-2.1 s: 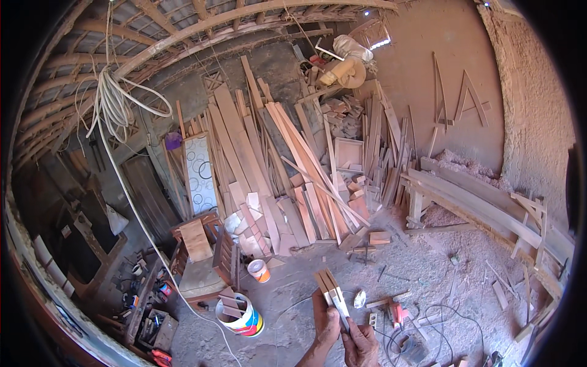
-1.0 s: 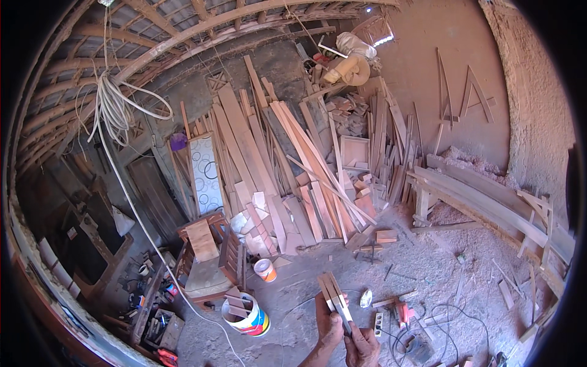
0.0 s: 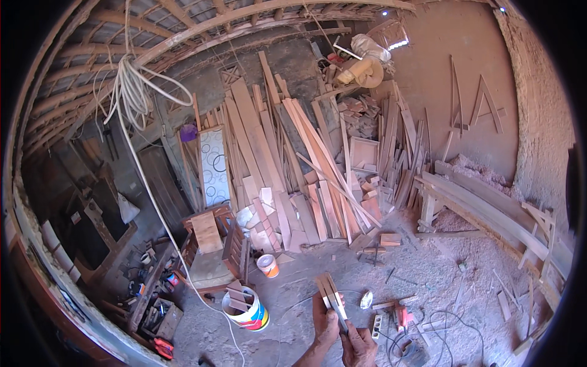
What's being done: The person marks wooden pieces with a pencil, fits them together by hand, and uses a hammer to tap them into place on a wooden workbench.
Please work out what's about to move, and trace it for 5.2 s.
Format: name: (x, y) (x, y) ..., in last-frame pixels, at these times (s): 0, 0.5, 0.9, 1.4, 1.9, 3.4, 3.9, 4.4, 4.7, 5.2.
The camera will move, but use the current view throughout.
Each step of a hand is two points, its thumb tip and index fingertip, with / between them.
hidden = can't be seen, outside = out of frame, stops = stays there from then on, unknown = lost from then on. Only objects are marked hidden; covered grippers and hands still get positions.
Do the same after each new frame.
slotted wooden board: (331, 295) (331, 295) (329, 295) (325, 297) (290, 361) (425, 325) hidden hidden hidden hidden
metal-bladed hand tool: (342, 322) (344, 321) (342, 321) (338, 323) (367, 363) hidden hidden hidden hidden hidden
left hand: (330, 316)/(331, 293) (330, 313)/(330, 296) (329, 313)/(329, 296) (325, 315)/(326, 298) (276, 334)/(292, 339) (428, 322)/(426, 324) unknown
right hand: (347, 338)/(346, 326) (346, 336)/(346, 327) (345, 336)/(345, 326) (341, 339)/(342, 327) (359, 366)/(366, 362) (413, 351)/(425, 338) unknown

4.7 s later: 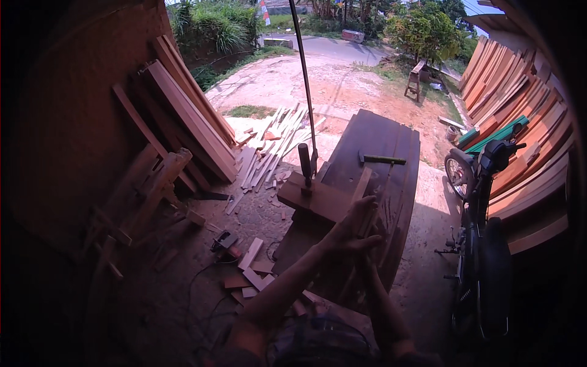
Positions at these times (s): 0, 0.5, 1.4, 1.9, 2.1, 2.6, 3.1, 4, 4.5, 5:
slotted wooden board: (365, 225) (376, 233) (373, 225) (379, 214) (382, 209) (384, 200) (384, 193) (393, 156) (395, 219) (295, 286)
left hand: (376, 239)/(374, 198) (378, 217)/(380, 197) (374, 210)/(376, 190) (380, 199)/(382, 180) (382, 195)/(384, 175) (385, 185)/(388, 168) (386, 175)/(386, 158) (394, 136)/(393, 122) (386, 288)/(405, 273) (267, 313)/(264, 311)
right hand: (358, 232)/(361, 216) (360, 225)/(370, 217) (365, 221)/(373, 215) (370, 213)/(378, 207) (371, 210)/(379, 203) (372, 202)/(382, 197) (372, 195)/(381, 190) (386, 162)/(395, 154) (392, 248)/(403, 226) (299, 312)/(298, 287)

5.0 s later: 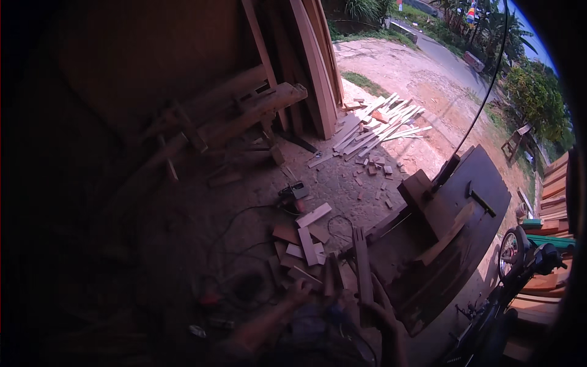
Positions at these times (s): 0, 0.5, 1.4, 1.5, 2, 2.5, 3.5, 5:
slotted wooden board: (363, 273) (327, 284) (327, 278) (327, 278) (327, 278) (324, 278) (271, 295) (363, 237)
short brown wooden board: (338, 273) (338, 273) (338, 273) (338, 273) (334, 266) (330, 266) (273, 289) (375, 239)
short pinkish wooden board: (305, 278) (305, 278) (305, 278) (305, 278) (305, 278) (310, 278) (284, 297) (386, 241)
longer pale wooden board: (307, 246) (307, 246) (307, 246) (307, 246) (307, 246) (307, 246) (301, 245) (468, 306)
left hand: (310, 285)/(307, 280) (263, 350)/(264, 349) (284, 308)/(285, 308) (288, 304)/(289, 305) (308, 288)/(303, 290) (315, 279)/(315, 282) (271, 300)/(270, 295) (365, 268)/(370, 227)
right hand: (366, 304)/(370, 277) (328, 315)/(329, 310) (340, 308)/(349, 304) (341, 289)/(350, 282) (327, 285)/(343, 275) (327, 284)/(338, 274) (302, 261)/(314, 250) (440, 325)/(450, 307)

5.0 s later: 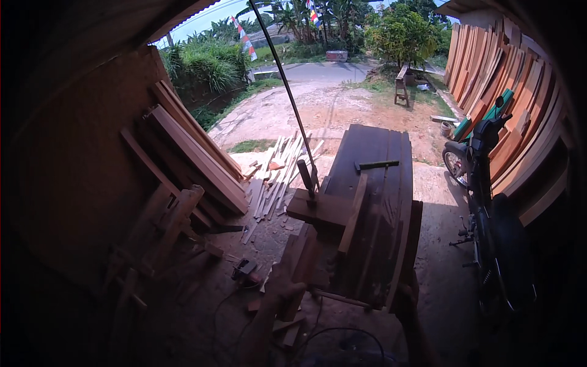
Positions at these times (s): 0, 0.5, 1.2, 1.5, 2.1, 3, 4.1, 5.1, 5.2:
slotted wooden board: (286, 266) (312, 249) (315, 245) (306, 248) stops
short brown wooden board: (295, 261) (321, 248) (325, 243) (319, 243) stops
short pinkish wooden board: (305, 257) (330, 249) (334, 246) (328, 244) stops
longer pale wooden board: (407, 252) (426, 253) (399, 247) (366, 231) (369, 220) (370, 221) (369, 219) (373, 197) (374, 196)
left hand: (303, 287)/(286, 256) (325, 270)/(313, 238) (346, 251)/(340, 227) (358, 196)/(375, 204) (376, 202)/(380, 198) (369, 209)/(372, 201) (367, 206)/(371, 199) (373, 188)/(376, 180) (373, 186)/(376, 178)
right hand: (399, 284)/(401, 265) (417, 281)/(416, 268) (384, 273)/(408, 258) (359, 269)/(378, 253) (359, 236)/(371, 216) (368, 226)/(375, 215) (366, 221)/(372, 219) (373, 206)/(380, 203) (374, 204)/(381, 202)

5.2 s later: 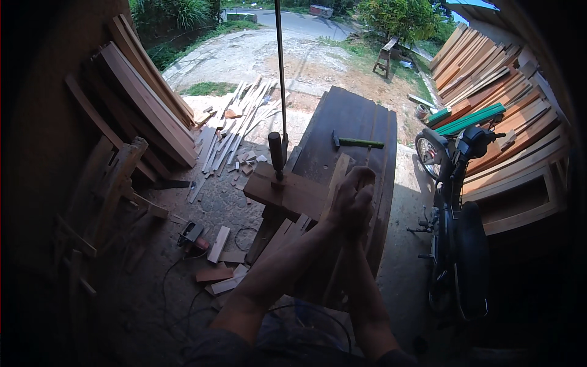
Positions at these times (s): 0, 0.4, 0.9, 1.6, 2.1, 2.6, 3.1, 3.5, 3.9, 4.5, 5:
longer pale wooden board: (362, 197) (361, 189) (368, 184) (368, 157) (382, 175) (344, 217) (352, 225) (355, 231) (355, 226) (354, 229) (360, 216)
left hand: (367, 187)/(371, 177) (364, 177)/(368, 168) (373, 168)/(376, 160) (373, 139)/(375, 134) (393, 247)/(410, 232) (373, 195)/(362, 169) (361, 228)/(359, 200) (360, 229)/(365, 207) (363, 226)/(363, 203) (360, 231)/(362, 208) (366, 212)/(368, 192)
right hand: (355, 200)/(362, 197) (349, 191)/(355, 188) (361, 179)/(367, 179) (359, 153)/(362, 154) (383, 191)/(372, 182) (345, 243)/(364, 213) (344, 225)/(353, 215) (350, 223)/(358, 224) (349, 219)/(355, 222) (344, 227)/(353, 226) (350, 210)/(359, 211)

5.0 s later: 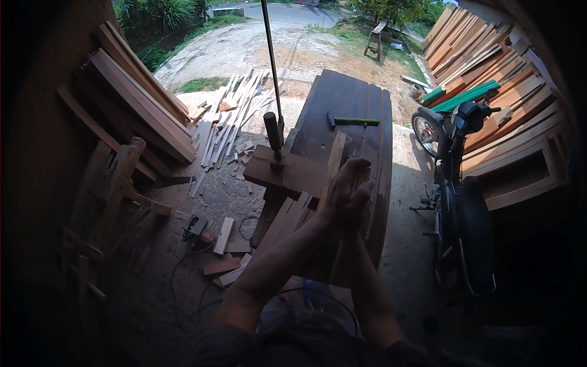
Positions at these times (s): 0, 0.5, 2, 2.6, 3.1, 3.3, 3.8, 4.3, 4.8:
short pinkish wooden board: (302, 240) (302, 240) (302, 240) (302, 240) (302, 240) (302, 240) (291, 259) (311, 278) (354, 220)
longer pale wooden board: (360, 191) (363, 172) (369, 135) (390, 109) (296, 240) (290, 248) stops
left hand: (365, 183)/(365, 164) (368, 169)/(365, 151) (373, 129)/(372, 117) (383, 111)/(387, 94) (283, 238)/(277, 217) (258, 263)/(240, 245) (263, 288)/(262, 281) (288, 313)/(282, 290) (357, 213)/(351, 172)
right hand: (350, 186)/(359, 186) (350, 180)/(361, 174) (356, 149)/(360, 150) (370, 142)/(388, 115) (382, 293)/(402, 284) (386, 282)/(402, 275) (301, 259)/(311, 240) (302, 267)/(315, 237) (333, 224)/(352, 199)

